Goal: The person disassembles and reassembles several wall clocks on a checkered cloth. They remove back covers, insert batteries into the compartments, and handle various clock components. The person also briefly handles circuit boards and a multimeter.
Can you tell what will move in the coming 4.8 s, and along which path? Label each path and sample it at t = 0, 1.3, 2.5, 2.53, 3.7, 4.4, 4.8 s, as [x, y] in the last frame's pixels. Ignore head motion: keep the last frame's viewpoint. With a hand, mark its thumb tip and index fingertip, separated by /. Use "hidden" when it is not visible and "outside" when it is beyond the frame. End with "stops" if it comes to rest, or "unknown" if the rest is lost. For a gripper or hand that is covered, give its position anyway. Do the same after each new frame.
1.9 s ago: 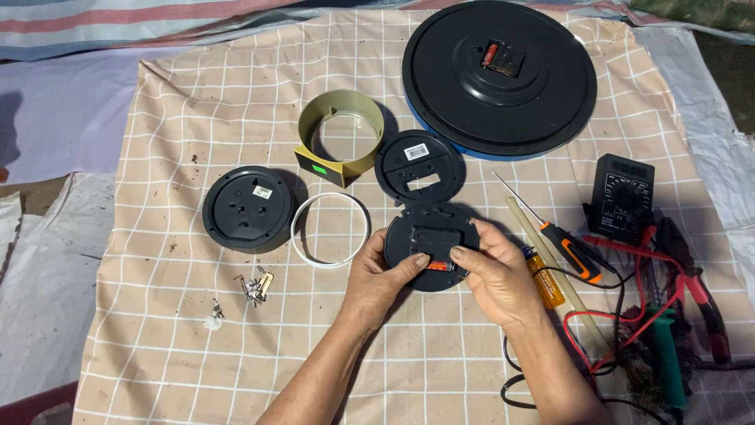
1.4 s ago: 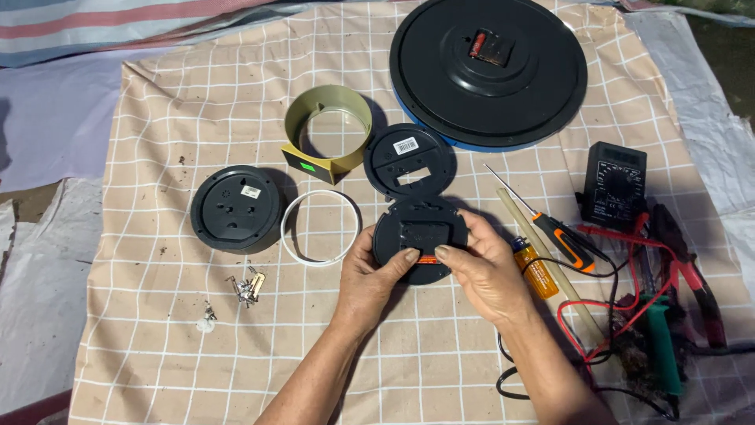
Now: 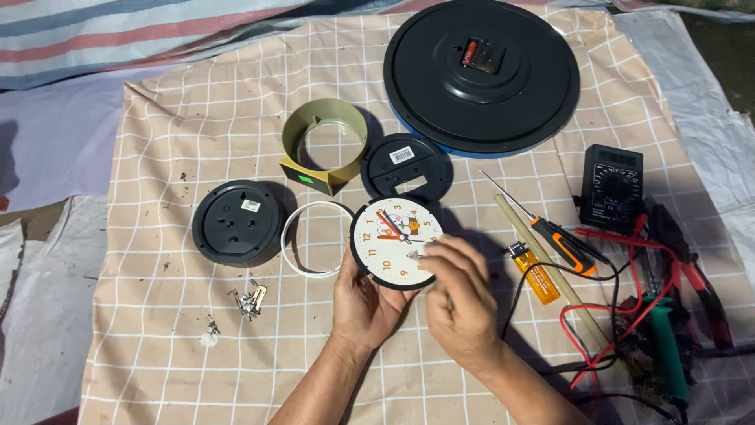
small clock dial with black back and battery: [396, 243] [380, 239] [397, 245] [398, 245] [423, 244] stops
left hand: [355, 241]/[397, 224] [337, 223]/[377, 222] [356, 238]/[386, 224] [360, 240]/[390, 225] [410, 245]/[408, 238] [413, 254]/[403, 241] [409, 253]/[402, 243]
right hand: [457, 280]/[426, 260] [536, 247]/[536, 238] [402, 268]/[398, 247] [406, 267]/[404, 245] [437, 243]/[433, 230] [456, 238]/[449, 229] [455, 238]/[449, 228]

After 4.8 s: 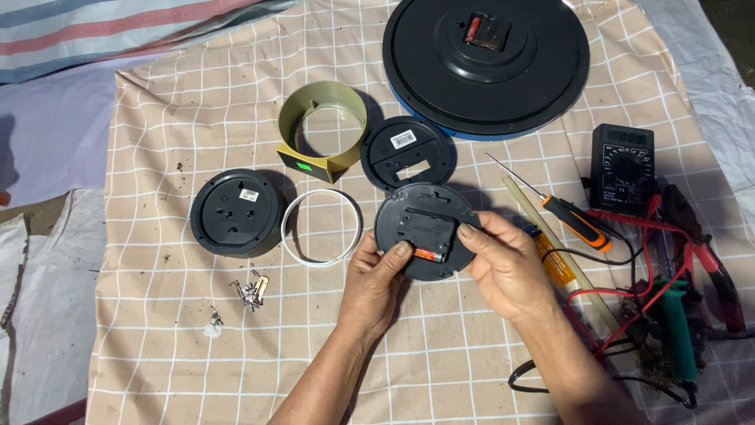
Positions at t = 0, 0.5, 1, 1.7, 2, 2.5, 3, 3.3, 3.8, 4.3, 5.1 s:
small clock dial with black back and battery: [426, 231] [396, 236] [352, 253] [376, 239] [410, 241] [413, 239] [415, 239] [419, 240] [422, 237] stops
tiny black clock knob: [507, 234] [507, 234] [507, 234] [507, 234] [507, 234] [507, 234] [499, 240] [488, 238] [465, 235] [431, 238] [428, 242]
left hand: [410, 241]/[403, 231] [364, 231]/[391, 217] [368, 241]/[393, 247] [350, 234]/[383, 226] [378, 231]/[389, 220] [390, 236]/[380, 222] [383, 236]/[385, 221] [389, 239]/[387, 222] [407, 246]/[392, 221] [420, 252]/[399, 222] [427, 259]/[402, 226]
right hand: [458, 225]/[452, 214] [451, 276]/[442, 254] [442, 252]/[434, 247] [546, 197]/[534, 207] [536, 223]/[531, 216] [512, 243]/[507, 232] [504, 250]/[499, 239] [503, 242]/[500, 237] [474, 243]/[471, 226] [445, 251]/[440, 243] [445, 249]/[442, 241]

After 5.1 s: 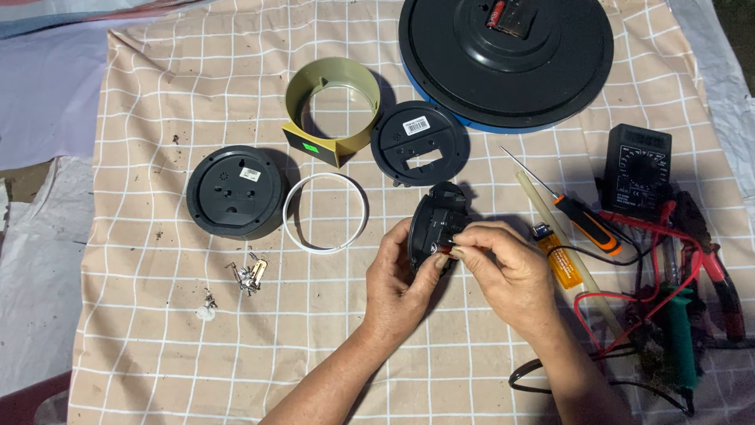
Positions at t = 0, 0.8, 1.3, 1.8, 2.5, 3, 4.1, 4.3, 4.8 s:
small clock dial with black back and battery: [438, 229] [442, 227] [445, 224] [447, 226] [428, 219] [423, 218] [437, 229] stops
tiny black clock knob: [508, 258] [508, 258] [508, 258] [508, 258] [508, 258] [506, 258] [471, 244] stops
left hand: [440, 254]/[417, 218] [445, 254]/[423, 217] [451, 253]/[429, 216] [453, 255]/[433, 219] [417, 233]/[403, 211] [409, 226]/[399, 208] [430, 239]/[415, 207] stops
right hand: [460, 246]/[458, 237] [461, 245]/[460, 238] [465, 244]/[462, 239] [467, 245]/[462, 242] [514, 214]/[510, 210] [505, 259]/[499, 258] [477, 248]/[470, 228] [476, 249]/[470, 231] [473, 242]/[468, 232]

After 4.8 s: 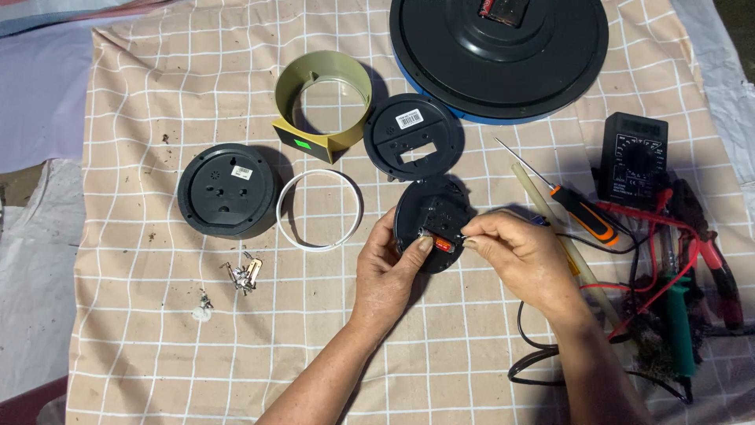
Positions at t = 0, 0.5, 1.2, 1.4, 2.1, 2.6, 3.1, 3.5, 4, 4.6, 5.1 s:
small clock dial with black back and battery: [432, 224] [432, 224] [434, 222] [434, 223] [432, 222] [433, 222] [434, 220] [433, 218] [427, 215] [440, 224] [453, 225]
left hand: [430, 237]/[411, 202] [429, 236]/[410, 202] [433, 238]/[411, 202] [432, 237]/[411, 203] [436, 240]/[409, 203] [437, 241]/[411, 204] [438, 241]/[412, 203] [436, 238]/[410, 201] [414, 225]/[400, 202] [434, 243]/[412, 201] [440, 246]/[409, 202]
right hand: [468, 236]/[463, 226] [466, 233]/[460, 223] [467, 232]/[461, 224] [465, 232]/[459, 225] [465, 234]/[459, 227] [466, 234]/[461, 230] [464, 233]/[459, 232] [462, 231]/[454, 229] [517, 191]/[512, 181] [469, 233]/[469, 212] [473, 233]/[477, 204]

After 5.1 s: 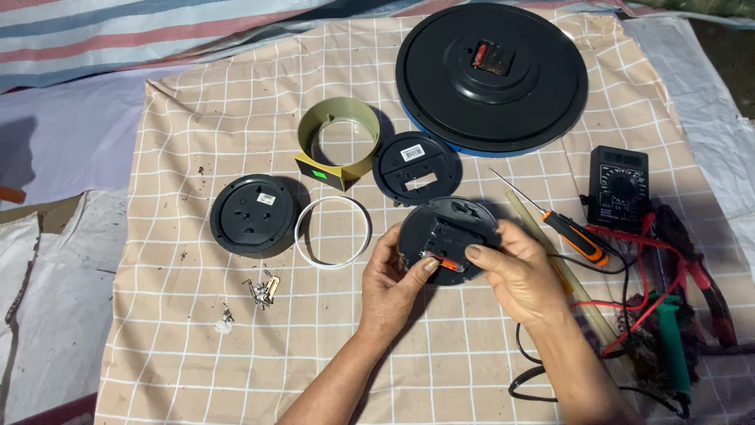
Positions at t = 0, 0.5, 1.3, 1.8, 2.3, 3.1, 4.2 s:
small clock dial with black back and battery: [448, 241] [468, 234] [461, 241] [455, 248] [465, 245] stops
left hand: [436, 258]/[409, 220] [396, 240]/[385, 223] [406, 251]/[400, 235] [407, 268]/[401, 254] [290, 301]/[280, 286] [357, 198]/[354, 176] [422, 264]/[422, 250]
right hand: [465, 246]/[469, 222] [476, 226]/[483, 212] [470, 234]/[473, 218] [458, 241]/[469, 230] [504, 273]/[525, 244] [493, 279]/[495, 262] [503, 274]/[513, 256]

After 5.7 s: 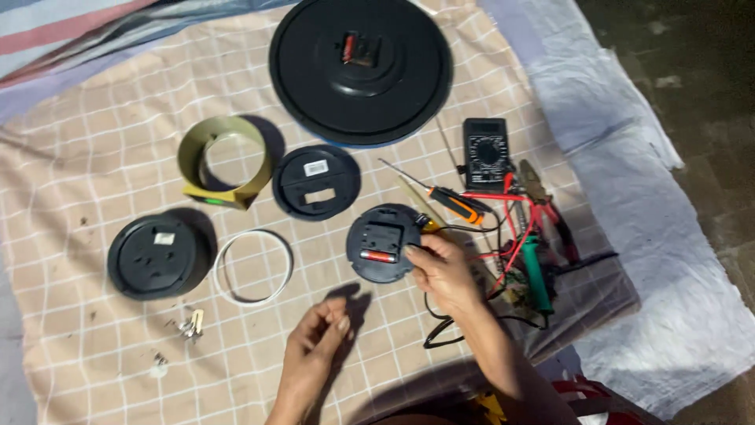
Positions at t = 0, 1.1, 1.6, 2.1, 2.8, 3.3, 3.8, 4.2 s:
small clock dial with black back and battery: [386, 243] [364, 227] stops
black round clock housing: [159, 260] [159, 260] [159, 260] [163, 246] [237, 260] [314, 279] [338, 280] [365, 270]
black round back cover with small white sticker: [153, 256] [153, 256] [153, 256] [156, 242] [208, 269] [288, 286] [314, 286] [307, 285]
left hand: [345, 322]/[343, 303] [329, 351]/[327, 341] [202, 306]/[122, 294] [204, 261]/[116, 219] [189, 322]/[165, 223] [291, 342]/[268, 240] [328, 335]/[289, 247] [319, 329]/[290, 243]
right hand: [406, 250]/[410, 252] [408, 158]/[413, 126] [367, 282]/[366, 262] [380, 287]/[381, 261] [302, 257]/[293, 207] [315, 270]/[304, 223] [348, 272]/[326, 228] [390, 246]/[346, 229]

